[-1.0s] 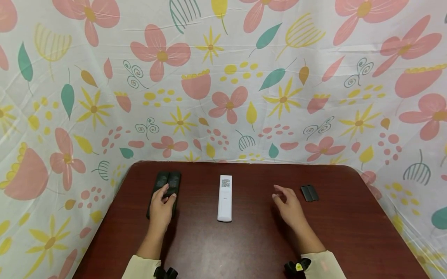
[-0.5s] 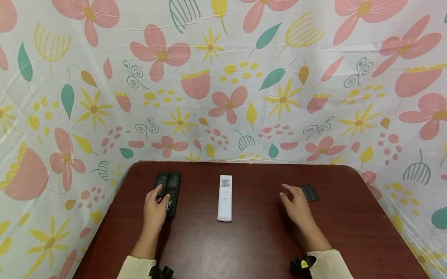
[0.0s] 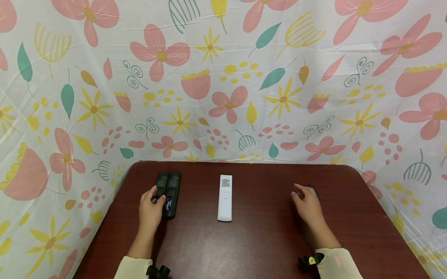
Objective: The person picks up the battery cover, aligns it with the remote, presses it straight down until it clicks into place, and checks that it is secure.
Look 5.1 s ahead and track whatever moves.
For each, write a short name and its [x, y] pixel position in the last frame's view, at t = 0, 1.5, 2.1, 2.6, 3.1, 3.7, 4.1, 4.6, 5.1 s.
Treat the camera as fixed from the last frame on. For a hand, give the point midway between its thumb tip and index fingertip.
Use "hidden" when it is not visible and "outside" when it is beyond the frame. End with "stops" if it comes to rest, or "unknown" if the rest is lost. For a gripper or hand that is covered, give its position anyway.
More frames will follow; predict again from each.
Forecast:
black battery cover: hidden [306, 191] [305, 191] [305, 192] [302, 193] [301, 193] [299, 194] stops
left hand: [167, 191] [160, 200] [160, 203] [161, 204] [161, 204] [161, 204] [161, 203] [158, 202] [157, 201]
right hand: [301, 188] [315, 192] [314, 192] [314, 194] [311, 195] [310, 194] [309, 194] stops

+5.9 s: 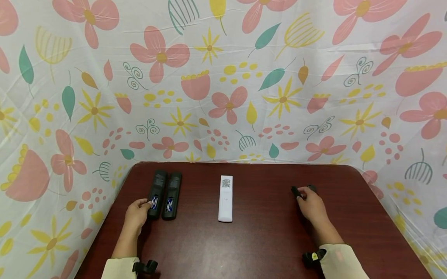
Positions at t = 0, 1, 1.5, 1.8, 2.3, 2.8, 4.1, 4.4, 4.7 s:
black remote control: [157, 193] [161, 189] [166, 187] [169, 186] [173, 186] [180, 186] [194, 185] [198, 186] [201, 187]
black battery cover: [296, 193] [293, 192] [290, 191] [288, 191] [284, 192] [279, 193] [267, 193] [263, 194] [260, 195]
left hand: [156, 200] [161, 197] [167, 194] unknown
right hand: [305, 193] [302, 193] [299, 192] [297, 192] [293, 192] [288, 193] [276, 192] [272, 193] [268, 193]

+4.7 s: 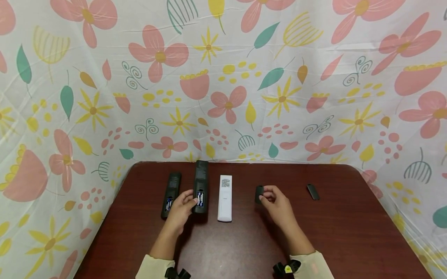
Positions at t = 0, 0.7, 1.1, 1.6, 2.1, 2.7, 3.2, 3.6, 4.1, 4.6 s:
black remote control: [200, 187] [210, 188] [215, 188] [222, 187] [225, 187] [226, 187] stops
black battery cover: [259, 195] [250, 194] [245, 194] [238, 195] [235, 196] [230, 197] [230, 198] stops
left hand: [203, 194] [212, 195] [217, 195] [224, 193] [227, 194] [230, 195] stops
right hand: [268, 193] [258, 190] [254, 191] [247, 191] [243, 191] [239, 193] stops

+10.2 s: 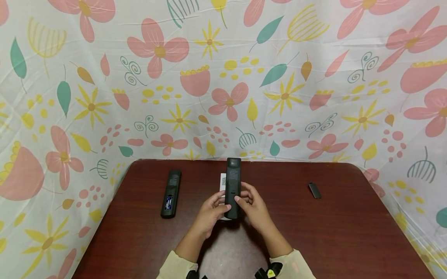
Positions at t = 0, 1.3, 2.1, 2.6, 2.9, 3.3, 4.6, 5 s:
black remote control: [233, 188] [238, 189] [242, 192] [243, 194] stops
black battery cover: [233, 201] [238, 201] [242, 203] [243, 205] [244, 207] stops
left hand: [235, 198] [239, 200] [243, 204] [245, 206] [248, 208] [251, 209] [254, 214] [253, 214]
right hand: [245, 189] [250, 188] [254, 189] [255, 191] [255, 192] [255, 193] [257, 198] [257, 199]

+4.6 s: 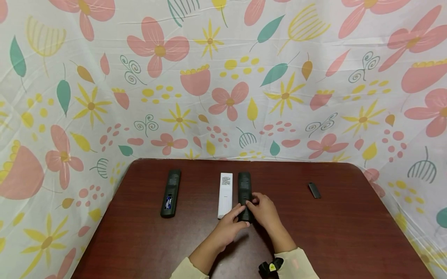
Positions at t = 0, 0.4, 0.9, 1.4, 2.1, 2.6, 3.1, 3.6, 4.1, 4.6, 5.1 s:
left hand: [254, 214] [253, 213] [252, 211] [248, 205] [238, 198] [228, 195] [215, 193] [205, 192] [196, 191] [190, 192] [183, 193]
right hand: [257, 198] [257, 198] [258, 195] [257, 192] [260, 188] [265, 186] [273, 187] [281, 186] [291, 185] [300, 185] [307, 185]

